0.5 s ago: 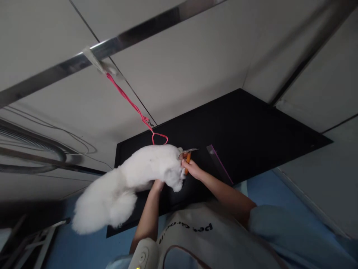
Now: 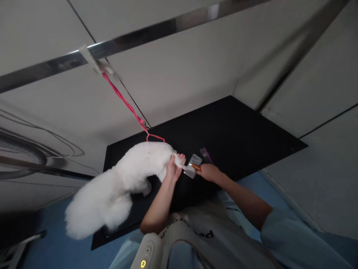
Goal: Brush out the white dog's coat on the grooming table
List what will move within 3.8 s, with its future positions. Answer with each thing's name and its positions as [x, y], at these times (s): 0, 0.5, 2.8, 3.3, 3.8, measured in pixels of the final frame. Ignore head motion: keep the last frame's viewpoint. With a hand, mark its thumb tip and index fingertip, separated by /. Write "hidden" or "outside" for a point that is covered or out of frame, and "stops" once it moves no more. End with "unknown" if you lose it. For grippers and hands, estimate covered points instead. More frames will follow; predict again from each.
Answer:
slicker brush with orange handle: [194, 166] [194, 152] [181, 144] [190, 170] [183, 168]
fluffy white dog: [131, 169] [132, 166] hidden [143, 162] [144, 160]
right hand: [196, 171]/[201, 173] [193, 156]/[195, 157] [184, 147]/[181, 147] [195, 171]/[193, 172] [188, 181]/[187, 184]

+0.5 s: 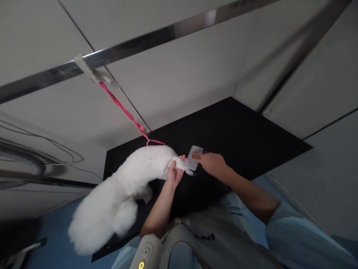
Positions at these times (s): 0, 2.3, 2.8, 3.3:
slicker brush with orange handle: [195, 157] [182, 148] [192, 176] [184, 174]
fluffy white dog: [132, 174] hidden [143, 169] [144, 167]
right hand: [194, 161]/[197, 162] [185, 151]/[182, 151] [197, 177]/[195, 178] [190, 188]/[189, 190]

